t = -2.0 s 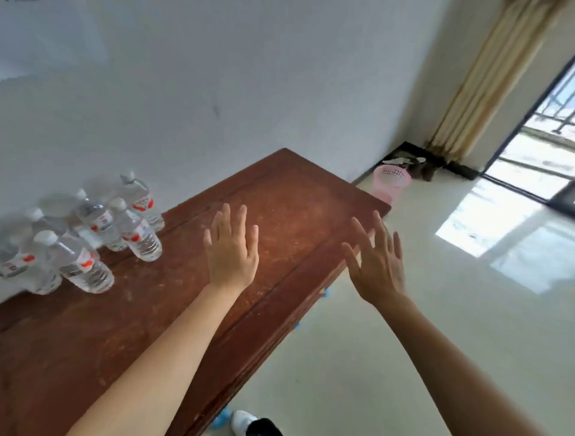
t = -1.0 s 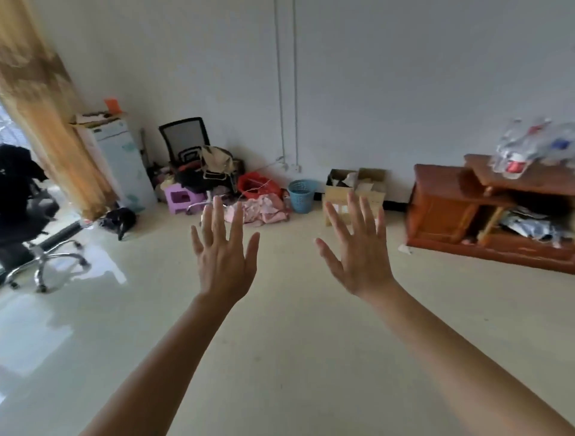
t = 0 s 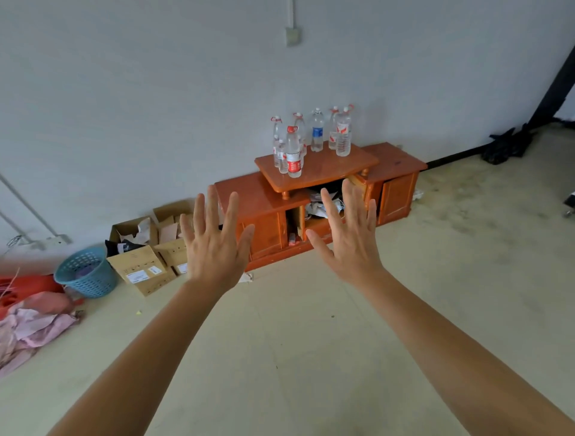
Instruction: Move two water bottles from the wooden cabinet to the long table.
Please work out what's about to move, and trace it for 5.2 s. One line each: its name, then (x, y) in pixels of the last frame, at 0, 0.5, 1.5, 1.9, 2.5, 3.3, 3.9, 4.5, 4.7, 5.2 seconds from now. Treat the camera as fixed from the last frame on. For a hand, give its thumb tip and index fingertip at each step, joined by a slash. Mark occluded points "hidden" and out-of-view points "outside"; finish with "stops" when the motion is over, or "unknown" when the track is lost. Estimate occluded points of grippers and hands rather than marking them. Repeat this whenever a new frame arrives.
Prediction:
small white-capped water bottle: (282, 158) (282, 158) (282, 158) (282, 158) (284, 158) (279, 164) (277, 171) (280, 182) (281, 190) (245, 194)
small white-capped water bottle: hidden hidden (300, 148) (300, 148) (297, 147) (302, 151) (307, 156) (313, 164) (305, 164) (251, 135)
left hand: (249, 226)/(231, 197) (272, 144)/(262, 129) (297, 117)/(289, 111) (281, 122)/(274, 118) (286, 138)/(282, 141) (279, 146)/(277, 146) (287, 155)/(277, 152) (288, 161)/(276, 163) (290, 167)/(277, 168) (257, 158)/(257, 165)
right hand: (311, 228)/(327, 189) (309, 151)/(320, 123) (321, 120)/(329, 104) (307, 116)/(312, 100) (295, 140)/(295, 139) (300, 143)/(300, 143) (300, 153)/(304, 147) (309, 160)/(313, 154) (304, 160)/(304, 155) (258, 137)/(244, 123)

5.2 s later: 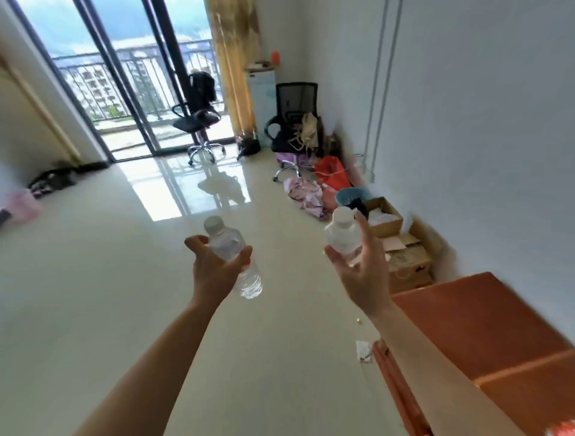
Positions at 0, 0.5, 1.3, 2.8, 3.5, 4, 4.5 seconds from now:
small white-capped water bottle: (234, 256) outside outside outside outside outside outside
small white-capped water bottle: (345, 237) (20, 226) outside outside outside outside outside
left hand: (251, 248)/(211, 243) outside outside outside outside outside outside
right hand: (327, 247)/(356, 215) (25, 244)/(6, 200) outside outside outside outside outside

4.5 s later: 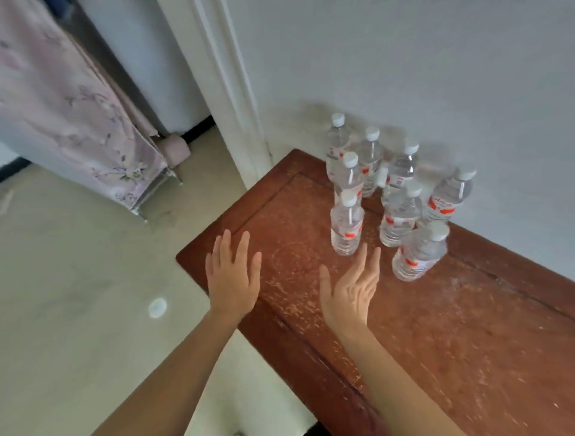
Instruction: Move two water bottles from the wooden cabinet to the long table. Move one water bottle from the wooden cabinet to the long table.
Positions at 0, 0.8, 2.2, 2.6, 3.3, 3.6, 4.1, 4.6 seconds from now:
left hand: (257, 254)/(246, 236) outside unknown
right hand: (322, 266)/(365, 244) outside unknown

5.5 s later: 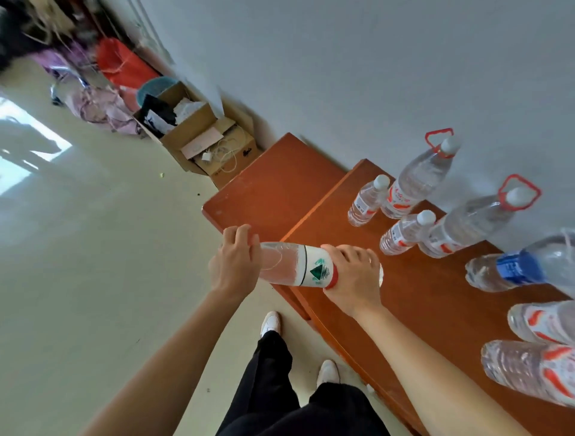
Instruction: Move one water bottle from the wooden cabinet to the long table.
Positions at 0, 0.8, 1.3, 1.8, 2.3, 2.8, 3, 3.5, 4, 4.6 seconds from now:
large red-capped water bottle: (301, 265) outside hidden hidden hidden hidden hidden hidden hidden hidden
left hand: (253, 235)/(248, 227) outside unknown
right hand: (317, 283)/(326, 249) outside unknown

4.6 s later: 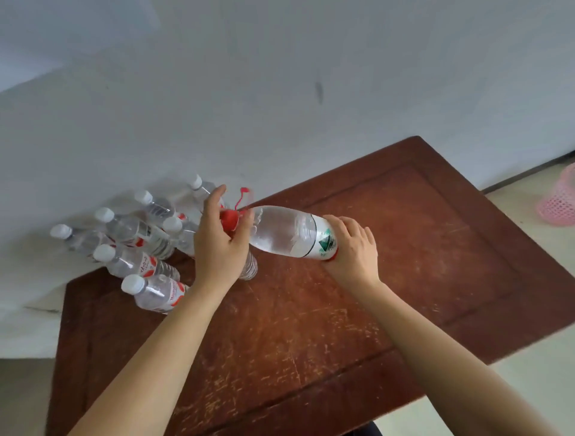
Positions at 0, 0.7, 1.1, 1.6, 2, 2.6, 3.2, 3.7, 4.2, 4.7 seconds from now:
large red-capped water bottle: (292, 233) (307, 198) (309, 212) (288, 235) (288, 235) hidden hidden hidden hidden hidden
left hand: (250, 209)/(227, 188) (306, 179)/(301, 151) (299, 185)/(294, 154) (337, 274)/(333, 210) unknown
right hand: (309, 254)/(325, 219) (294, 240)/(317, 206) (312, 246)/(325, 218) (432, 304)/(460, 278) unknown

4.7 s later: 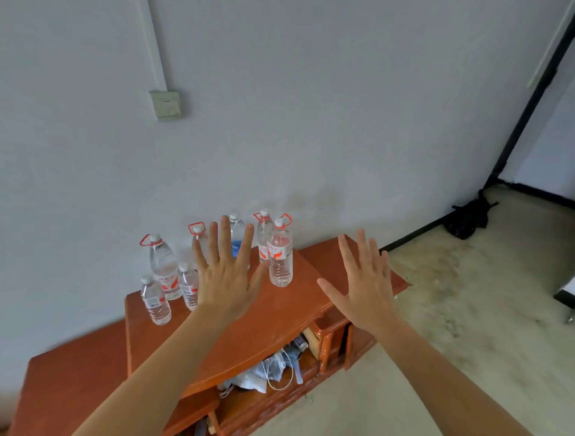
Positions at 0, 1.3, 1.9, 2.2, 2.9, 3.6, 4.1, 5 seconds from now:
large white-capped water bottle with red handle: (280, 253) (264, 261) (243, 299) (238, 299) (249, 308) outside outside hidden
left hand: (266, 258)/(247, 226) (262, 238)/(251, 233) (239, 301)/(216, 299) (240, 313)/(217, 295) (256, 316)/(232, 305) outside unknown
right hand: (321, 277)/(345, 234) (268, 275)/(271, 255) (252, 304)/(230, 279) (245, 298)/(224, 283) (269, 301)/(242, 293) (265, 419)/(231, 427) outside unknown

